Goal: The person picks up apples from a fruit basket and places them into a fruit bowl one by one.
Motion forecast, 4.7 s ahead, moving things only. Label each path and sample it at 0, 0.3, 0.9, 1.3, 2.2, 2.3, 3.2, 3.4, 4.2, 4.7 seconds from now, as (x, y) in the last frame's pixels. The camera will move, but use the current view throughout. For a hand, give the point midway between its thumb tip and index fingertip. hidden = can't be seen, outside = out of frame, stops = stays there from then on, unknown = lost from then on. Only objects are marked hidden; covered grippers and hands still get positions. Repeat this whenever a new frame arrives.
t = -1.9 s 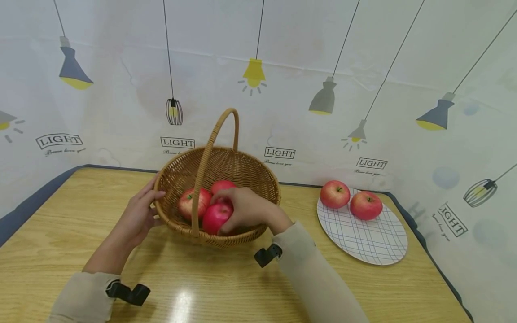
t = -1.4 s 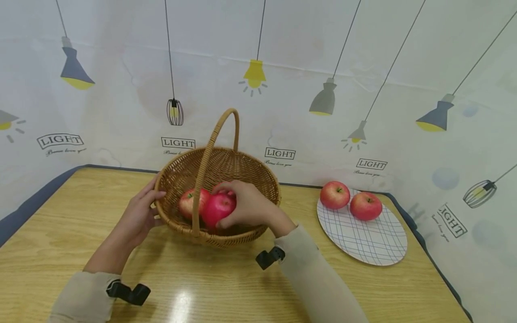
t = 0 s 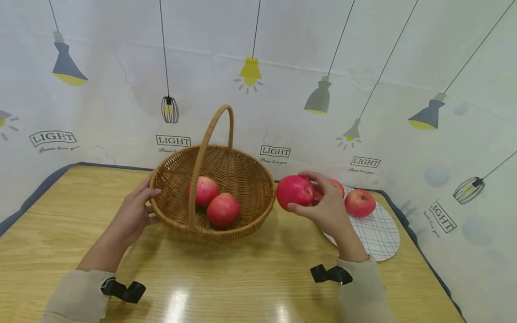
deep red apple: (295, 192) (318, 199) (338, 206) (335, 210) (332, 213) stops
right hand: (292, 188) (313, 191) (333, 198) (330, 202) (328, 203) (328, 203) (331, 195) (328, 190) (268, 182) (232, 189)

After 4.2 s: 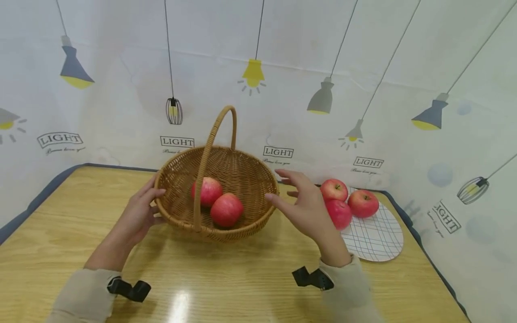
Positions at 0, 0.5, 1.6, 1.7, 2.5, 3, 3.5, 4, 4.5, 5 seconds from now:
large orange-red apple: (227, 210) (227, 210) (224, 211) (223, 211) (223, 211) (219, 200) (234, 198) (250, 198) (285, 198) (340, 207)
right hand: (271, 182) (236, 189) (220, 197) (219, 198) (219, 203) (219, 199) (231, 197) (249, 197) (283, 196) (336, 203)

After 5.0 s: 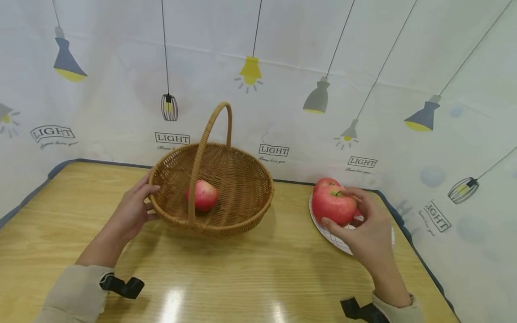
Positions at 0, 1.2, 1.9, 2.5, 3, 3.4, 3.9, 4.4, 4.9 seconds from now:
large orange-red apple: (334, 205) (385, 218) (372, 224) (365, 225) stops
right hand: (330, 201) (378, 209) (365, 215) (357, 216) (355, 219) (355, 219) (362, 206) (308, 194) (253, 186)

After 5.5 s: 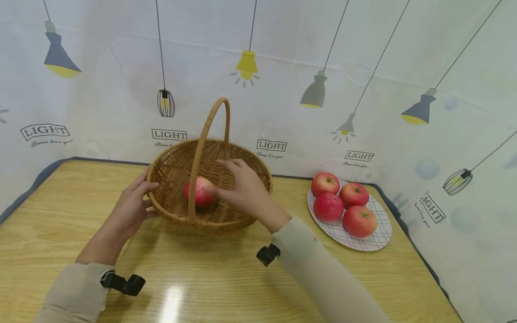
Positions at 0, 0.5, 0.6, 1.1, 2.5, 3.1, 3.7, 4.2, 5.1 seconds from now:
red apple with yellow patch: (200, 192) (200, 192) (200, 192) (199, 192) (195, 196) (196, 199) (197, 198) (204, 187) (262, 177)
right hand: (216, 174) (205, 175) (205, 174) (210, 177) (199, 187) (199, 197) (196, 199) (202, 188) (259, 174)

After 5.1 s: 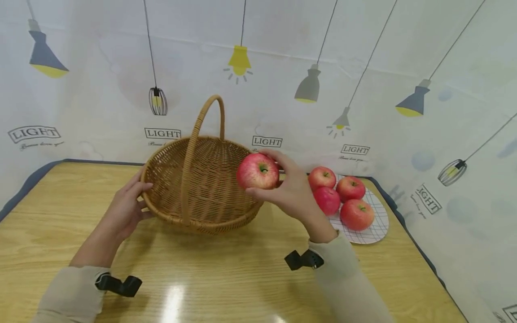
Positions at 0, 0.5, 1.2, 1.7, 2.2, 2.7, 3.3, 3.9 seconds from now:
red apple with yellow patch: (258, 174) (309, 181) (390, 193) (395, 197) (390, 205) (381, 206) (378, 206) hidden
right hand: (254, 171) (305, 174) (382, 183) (390, 188) (388, 195) (379, 197) (374, 198) unknown

